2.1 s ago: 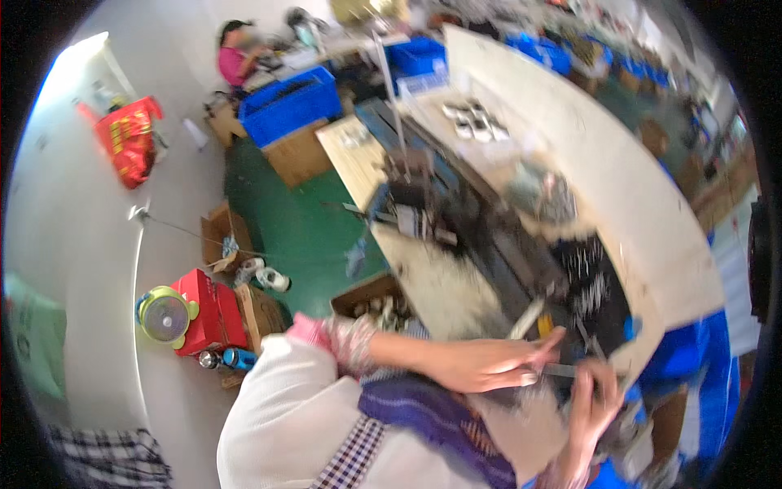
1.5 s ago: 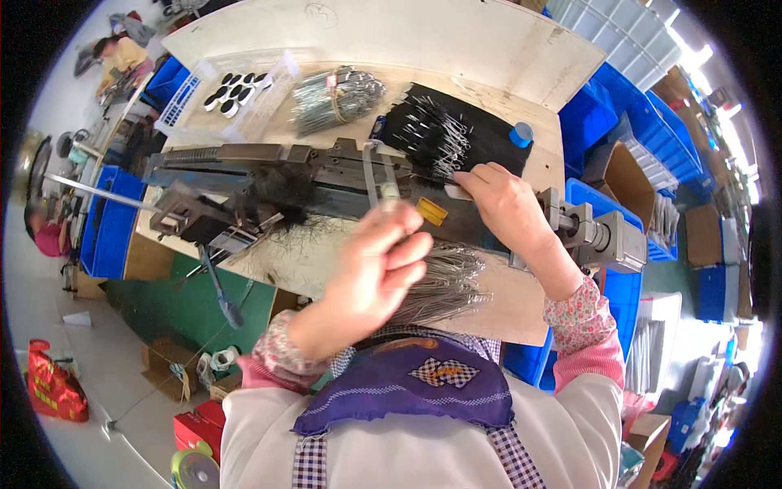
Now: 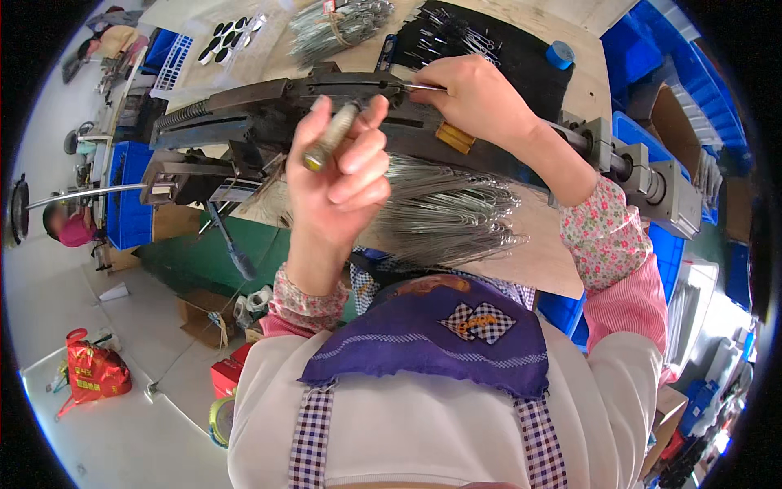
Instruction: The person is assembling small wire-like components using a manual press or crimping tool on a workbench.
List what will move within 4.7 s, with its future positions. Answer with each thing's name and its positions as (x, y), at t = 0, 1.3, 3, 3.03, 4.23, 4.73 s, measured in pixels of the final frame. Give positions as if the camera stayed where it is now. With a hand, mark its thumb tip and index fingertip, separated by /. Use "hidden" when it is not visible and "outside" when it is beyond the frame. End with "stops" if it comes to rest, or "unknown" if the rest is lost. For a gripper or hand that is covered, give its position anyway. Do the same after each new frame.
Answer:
yellow bristle holder block: (455, 137) (571, 165) (437, 93) stops
small flat grey metal plate: (425, 88) (636, 155) (483, 35) (479, 37) (437, 72) (437, 85)
clamp lever with pale handle: (330, 137) (386, 157) stops
hairpin wire brush stem: (413, 86) (467, 105) stops
left hand: (319, 98)/(375, 111) (506, 115)/(511, 141) (378, 83)/(449, 75) (378, 85)/(450, 77) (365, 99)/(434, 87) (366, 91)/(439, 83)
right hand: (415, 95)/(416, 85) (571, 148)/(577, 151) (478, 63)/(467, 47) (480, 70)/(466, 53) (466, 83)/(453, 74) (466, 91)/(453, 83)

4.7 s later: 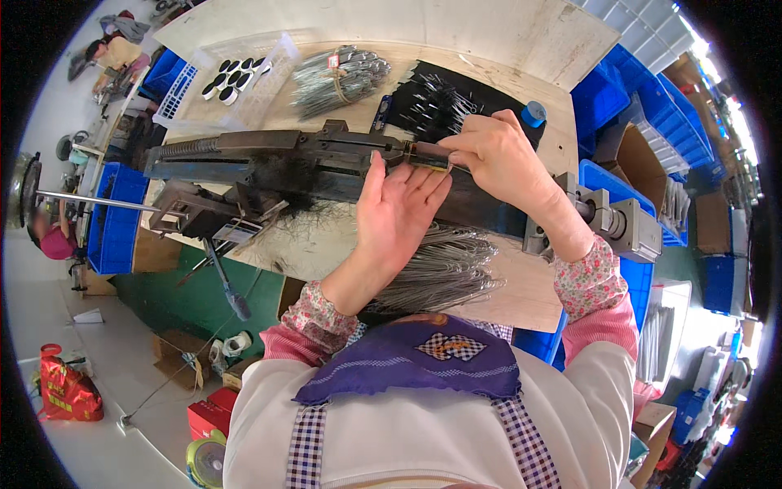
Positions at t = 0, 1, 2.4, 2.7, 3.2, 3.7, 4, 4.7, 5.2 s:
yellow bristle holder block: (429, 159) (438, 174) (440, 214) (440, 214) (440, 214) (440, 214) (440, 214) (432, 221) (514, 229)
small flat grey metal plate: (433, 150) hidden (532, 182) (464, 181) (456, 178) (449, 175) (424, 159) (492, 193) (540, 222)
clamp lever with pale handle: (385, 212) (385, 212) (385, 212) (403, 199) (388, 211) stops
hairpin wire brush stem: (464, 172) (464, 172) (464, 172) (443, 167) (461, 107) hidden hidden hidden hidden
hairpin wire brush stem: hidden hidden (357, 217) (393, 178) (476, 218) (438, 162) (409, 152) (440, 162) (440, 162)
left hand: (374, 152)/(434, 149) (408, 166)/(433, 168) (370, 235)/(383, 250) (421, 209)/(434, 228) (459, 235)/(453, 243) (416, 175)/(423, 166) (369, 223)/(395, 228) (272, 218)/(293, 232) (279, 224)/(291, 231)
right hand: (456, 156)/(446, 149) (482, 230)/(476, 209) (507, 181)/(504, 167) (482, 185)/(469, 167) (479, 122)/(480, 113) (453, 173)/(454, 166) (417, 163)/(420, 152) (460, 220)/(442, 203) (517, 219)/(532, 218)

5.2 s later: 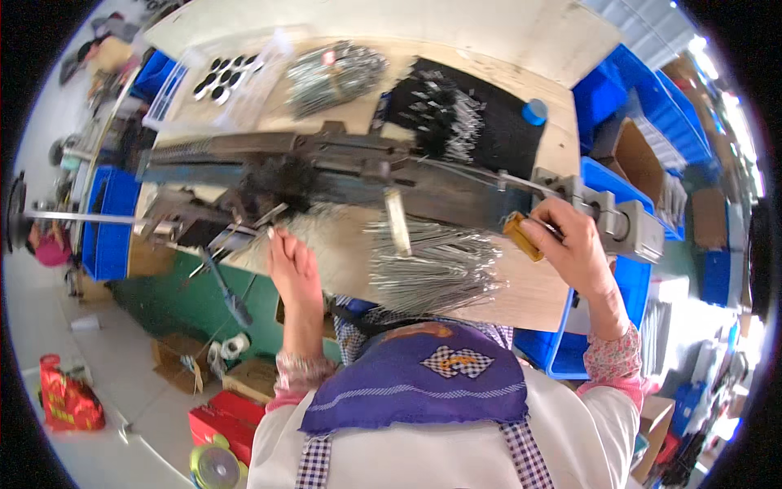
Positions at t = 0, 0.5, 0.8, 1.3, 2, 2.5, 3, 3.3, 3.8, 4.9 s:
yellow bristle holder block: (524, 236) (547, 156) (489, 133) (448, 163) (443, 161) (439, 162) (436, 164) (438, 160) (428, 161) (453, 206)
small flat grey metal plate: (549, 229) (561, 125) (526, 129) (471, 139) (439, 174) (451, 156) (443, 153) (445, 152) hidden hidden
cutter lever with blue handle: (237, 307) (237, 307) (237, 307) (237, 307) (237, 307) (237, 307) (237, 307) (237, 307) (237, 307) (198, 304)
left hand: (281, 226)/(294, 232) (460, 173)/(466, 193) (465, 170)/(471, 186) (448, 167)/(458, 184) (398, 163)/(472, 158) (382, 153)/(448, 153) (375, 162)/(442, 155) (376, 157)/(442, 153) (370, 165)/(419, 180) (214, 300)/(179, 288)
right hand: (527, 225)/(541, 223) (546, 146)/(550, 141) (501, 126)/(494, 115) (463, 159)/(454, 154) (479, 175)/(457, 148) (474, 160)/(465, 155) (465, 154)/(457, 146) (467, 152)/(462, 144) (457, 184)/(459, 169) (499, 293)/(497, 277)

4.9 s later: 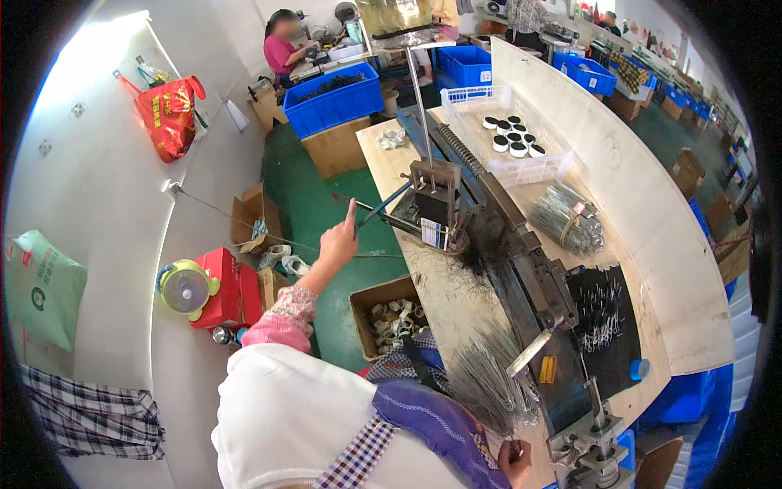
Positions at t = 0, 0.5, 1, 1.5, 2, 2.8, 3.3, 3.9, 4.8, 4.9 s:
yellow bristle holder block: (547, 369) (547, 369) (547, 369) (547, 369) (547, 369) (547, 369) (547, 369) (547, 421) (574, 339) (577, 341)
small flat grey metal plate: hidden hidden (583, 463) (564, 364) (567, 351) (570, 329) hidden hidden (597, 336) (606, 332)
clamp lever with pale handle: (529, 352) (529, 352) (529, 352) (537, 314) (525, 334) stops
cutter lever with blue handle: (352, 230) (369, 247) (392, 269) stops
hairpin wire brush stem: (579, 358) (579, 358) (579, 358) (578, 343) (621, 311) hidden hidden hidden hidden hidden
hairpin wire brush stem: (510, 428) (525, 402) (545, 360) (569, 290) (573, 304) (577, 321) (582, 329) stops
left hand: (355, 241)/(347, 205) (524, 436)/(556, 432) (506, 433)/(509, 430) (530, 303)/(530, 314) (546, 401)/(538, 399) (519, 314)/(524, 342) (494, 314)/(489, 318) (488, 280)/(489, 292) (568, 337)/(564, 352) (570, 337)/(566, 355)
right hand: (499, 449)/(508, 441) (492, 455)/(501, 453) (575, 438)/(582, 428) (573, 378)/(577, 371) (614, 324)/(619, 328) (563, 325)/(569, 322) (557, 360)/(568, 344) (559, 416)/(563, 422) (582, 343)/(581, 332) (586, 341)/(583, 331)

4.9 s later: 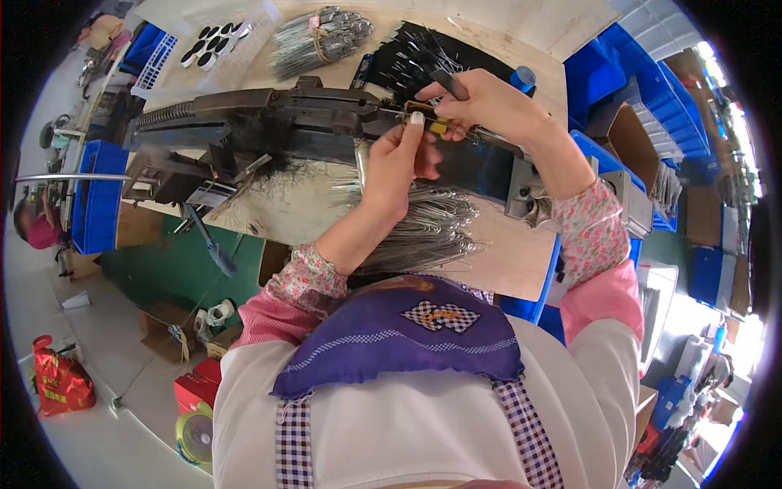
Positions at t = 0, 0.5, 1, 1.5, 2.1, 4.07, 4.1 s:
yellow bristle holder block: (426, 119) (406, 114) (410, 115) (401, 115) (442, 166) stops
small flat grey metal plate: (447, 83) (434, 94) (419, 107) hidden hidden (461, 144) (456, 146)
hairpin wire brush stem: hidden hidden hidden hidden (461, 263) (449, 141) (445, 136)
left hand: (416, 122)/(434, 139) (359, 109)/(429, 112) (349, 109)/(418, 111) (340, 106)/(406, 111) (407, 205)/(429, 186) (453, 153)/(450, 163) (441, 149)/(440, 154)
right hand: (436, 110)/(424, 105) (441, 131)/(420, 110) (442, 115)/(429, 107) (436, 136)/(430, 109) (473, 274)/(480, 270) (473, 142)/(470, 136) (467, 142)/(464, 136)

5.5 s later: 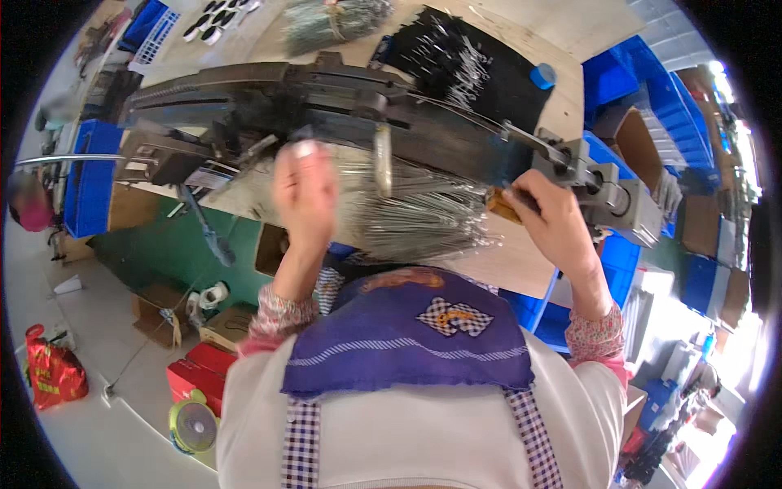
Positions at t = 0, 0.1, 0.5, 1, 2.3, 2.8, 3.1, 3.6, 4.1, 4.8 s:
yellow bristle holder block: (505, 205) (537, 188) (469, 95) (455, 109) (436, 103) (441, 102) (463, 156) (471, 172) stops
small flat grey metal plate: (525, 199) (566, 183) (527, 132) (474, 80) (461, 73) hidden hidden hidden (551, 185) (478, 123)
clamp lever with pale handle: (382, 159) (382, 159) (382, 159) (382, 159) (382, 159) (382, 159) (382, 159) (382, 159) (382, 159) (407, 118)
cutter lever with blue handle: (219, 247) (219, 247) (219, 247) (219, 247) (219, 247) (219, 247) (219, 247) (176, 259) (224, 248) (224, 248)
hairpin wire brush stem: hidden hidden hidden hidden hidden hidden (458, 253) (490, 246) (456, 218) hidden
left hand: (313, 146)/(330, 156) (452, 138)/(454, 160) (440, 107)/(449, 129) (432, 95)/(475, 117) (368, 90)/(436, 98) (407, 88)/(440, 98) (435, 172)/(450, 158) (186, 245)/(149, 247) (423, 229)/(421, 244) (415, 125)/(434, 142)
right hand: (514, 191)/(520, 185) (545, 180)/(549, 175) (482, 95)/(470, 78) (463, 100)/(453, 97) (475, 102)/(468, 85) (473, 135)/(468, 117) (479, 264)/(480, 254) (527, 239)/(531, 234) (506, 181)/(500, 174) (489, 127)/(490, 123)

